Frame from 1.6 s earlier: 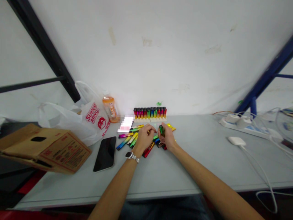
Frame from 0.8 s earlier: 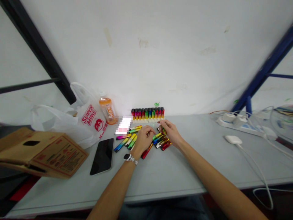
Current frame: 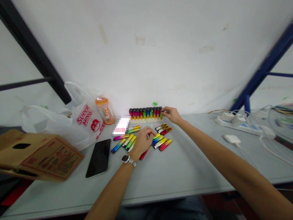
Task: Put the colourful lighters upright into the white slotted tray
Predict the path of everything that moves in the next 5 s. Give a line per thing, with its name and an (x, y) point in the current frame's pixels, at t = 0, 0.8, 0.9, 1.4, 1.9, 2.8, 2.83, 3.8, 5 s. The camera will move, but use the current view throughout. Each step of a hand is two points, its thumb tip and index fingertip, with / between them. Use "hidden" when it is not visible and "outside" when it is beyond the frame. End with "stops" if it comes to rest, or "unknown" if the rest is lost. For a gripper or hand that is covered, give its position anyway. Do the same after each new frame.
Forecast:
green-gold lighter: (159, 127) (159, 128) (158, 127) (151, 125) (157, 131) (157, 130) (157, 131) (146, 117) (147, 116)
left hand: (151, 134)/(155, 137) (151, 133)/(155, 137) (150, 133)/(155, 137) (142, 128)/(148, 130) (144, 129)/(149, 131) (144, 129)/(149, 132) (144, 129)/(149, 132) (141, 133)/(145, 136) (149, 141)/(148, 139)
right hand: (162, 113)/(161, 112) (161, 130)/(159, 127) (161, 130)/(159, 127) (151, 120)/(153, 120) (157, 122)/(155, 133) (157, 123)/(156, 134) (158, 124)/(156, 134) (146, 117)/(148, 116) (148, 117)/(146, 112)

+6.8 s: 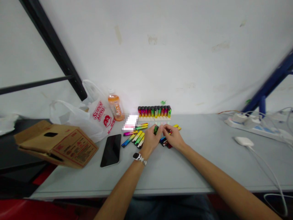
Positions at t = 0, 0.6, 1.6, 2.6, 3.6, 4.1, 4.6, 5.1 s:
green-yellow lighter: (156, 130) (156, 130) (152, 113) stops
magenta-yellow lighter: hidden hidden hidden (152, 130) (165, 130) (167, 129) (165, 123) (163, 119)
left hand: (162, 126)/(158, 134) (160, 127)/(157, 134) (149, 131)/(149, 132) (154, 130)/(152, 131) (159, 130)/(158, 128) (155, 128)/(155, 131) (154, 129)/(155, 132) (155, 129)/(155, 133)
right hand: (162, 128)/(161, 133) (161, 128)/(161, 134) (151, 110)/(150, 110) (150, 124)/(151, 124) (165, 123)/(164, 134) (169, 120)/(166, 134) unknown

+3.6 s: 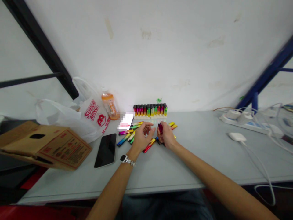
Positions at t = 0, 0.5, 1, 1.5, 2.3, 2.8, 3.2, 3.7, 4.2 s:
magenta-yellow lighter: (161, 128) (163, 127) (160, 122) (158, 117) (155, 112) stops
left hand: (154, 129)/(153, 126) (150, 127)/(151, 129) (149, 127)/(150, 130) (151, 128)/(151, 131) (153, 137)/(150, 136) (154, 137)/(151, 136) (155, 125)/(156, 128) (151, 125)/(153, 128) (146, 123)/(149, 124)

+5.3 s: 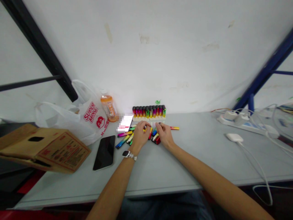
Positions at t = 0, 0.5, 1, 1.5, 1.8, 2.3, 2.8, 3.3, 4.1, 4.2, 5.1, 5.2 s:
gold-yellow lighter: (159, 126) (160, 125) (159, 116) (157, 113) stops
red-yellow lighter: (174, 128) (174, 128) (174, 128) (174, 128) (174, 128) (174, 128) (171, 128) (156, 122) (163, 125) (163, 124) (162, 125) (163, 123)
right hand: (156, 123)/(159, 132) (155, 124)/(155, 126) (158, 114)/(158, 112) (158, 111)/(156, 110) (159, 110)/(157, 110) (160, 114)/(157, 108) (166, 130)/(167, 128) (154, 122)/(155, 124) (163, 118)/(160, 127) (162, 117)/(157, 124) (156, 123)/(157, 126) (158, 121)/(157, 121)

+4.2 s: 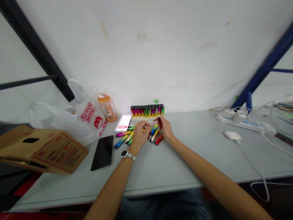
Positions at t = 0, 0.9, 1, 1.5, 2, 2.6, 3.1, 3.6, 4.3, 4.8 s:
red-yellow lighter: (160, 123) (159, 125) (161, 122) (161, 112) (159, 112) stops
blue-yellow lighter: (153, 130) (153, 130) (153, 130) (153, 130) (153, 130) (154, 128) (150, 125) (148, 126) (146, 128) (146, 127)
left hand: (148, 126)/(150, 127) (147, 126)/(150, 127) (147, 126)/(150, 128) (149, 126)/(151, 129) (149, 128)/(151, 130) (157, 129)/(152, 131) (155, 125)/(154, 124) (153, 123)/(152, 128) (152, 123)/(148, 133) (150, 124)/(148, 132)
right hand: (160, 116)/(155, 123) (154, 123)/(156, 125) (156, 121)/(155, 120) (162, 110)/(161, 108) (159, 109)/(157, 109) (160, 108)/(158, 110) (153, 119)/(152, 127) (164, 119)/(156, 128) (159, 120)/(154, 132) (158, 121)/(154, 132)

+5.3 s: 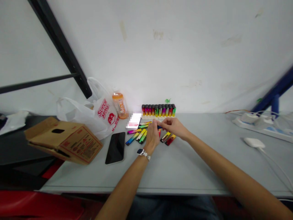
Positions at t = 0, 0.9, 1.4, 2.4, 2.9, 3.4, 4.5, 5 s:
blue-yellow lighter: (160, 126) (152, 111) stops
red-gold lighter: hidden (154, 130) (155, 131) (152, 126) (155, 127) (155, 128) (157, 125) (154, 121)
right hand: (158, 124)/(162, 128) (152, 109)/(151, 108) (152, 108)/(152, 108) (158, 112)/(157, 108) (171, 120)/(170, 117) (170, 121)/(168, 119) (164, 122)/(164, 128) (154, 119)/(155, 120)

